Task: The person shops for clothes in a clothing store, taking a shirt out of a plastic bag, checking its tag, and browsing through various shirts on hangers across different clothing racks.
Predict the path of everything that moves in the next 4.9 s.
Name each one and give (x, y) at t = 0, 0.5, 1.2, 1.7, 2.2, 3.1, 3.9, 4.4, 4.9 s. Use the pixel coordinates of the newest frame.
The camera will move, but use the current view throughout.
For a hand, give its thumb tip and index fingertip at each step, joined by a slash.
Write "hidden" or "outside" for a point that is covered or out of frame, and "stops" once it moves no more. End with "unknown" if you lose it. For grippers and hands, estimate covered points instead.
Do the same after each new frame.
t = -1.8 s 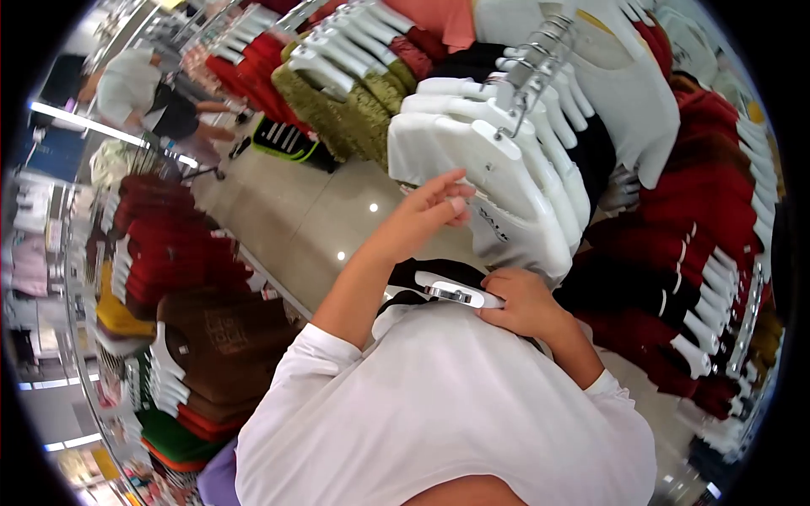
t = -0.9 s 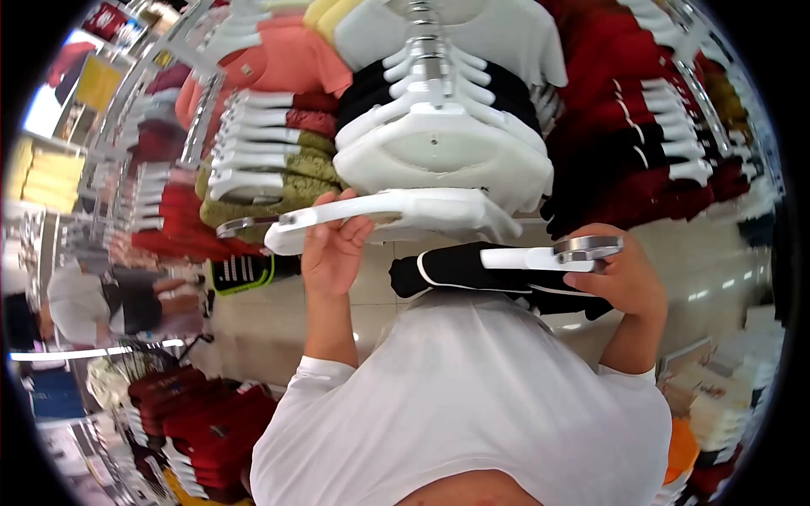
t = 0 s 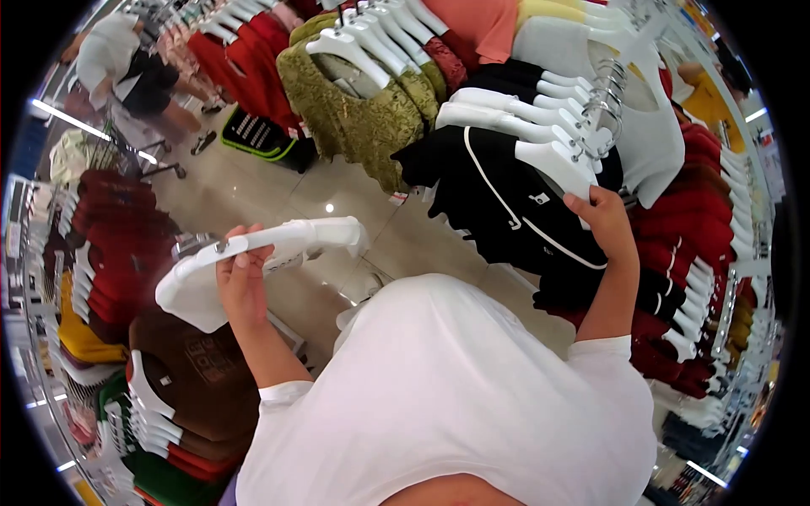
black top with white trim on hanger: (506, 202) (512, 211) (485, 208) stops
white CROS WALK T-shirt on hanger: (266, 253) (329, 270) (290, 248) (242, 239) (223, 220) (209, 121) (188, 94) (185, 99) (219, 72)
red top with tag on hanger: (234, 78) (234, 78) (234, 78) (234, 78) (234, 78) (234, 78) (196, 53) (198, 61) (213, 116)
left hand: (240, 256)/(240, 228) (258, 267)/(274, 236) (298, 262)/(300, 229) (223, 241)/(229, 221) (190, 198)/(199, 185) (192, 81)/(203, 76) (160, 73)/(172, 68) (162, 72)/(173, 68) (196, 28)/(207, 29)
right hand: (567, 199)/(569, 202) (603, 183)/(601, 179) (341, 272)/(330, 237) (276, 259)/(271, 214) (255, 208)/(256, 185) (230, 98)/(237, 88) (212, 40)/(227, 30) (205, 47)/(218, 44) (189, 126)/(200, 133)

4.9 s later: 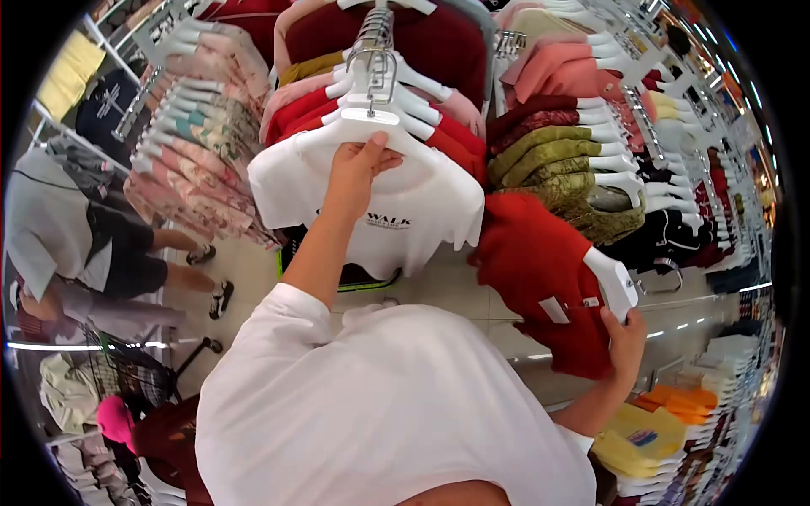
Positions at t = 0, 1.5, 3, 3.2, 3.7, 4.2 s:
red top with tag on hanger: (551, 285) (399, 308) (276, 263) (271, 261) (259, 256) (243, 257)
pink floral top on hanger: (184, 209) (184, 209) (184, 209) (184, 209) (184, 209) (176, 191)
left hand: (378, 132)/(389, 134) (308, 339)/(290, 323) (160, 258)/(147, 241) (151, 243)/(138, 228) (122, 241)/(110, 229) (115, 237)/(104, 224)
right hand: (606, 310)/(612, 309) (438, 360)/(441, 329) (232, 247)/(239, 228) (216, 238)/(224, 222) (159, 186)/(166, 168) (159, 176)/(164, 160)

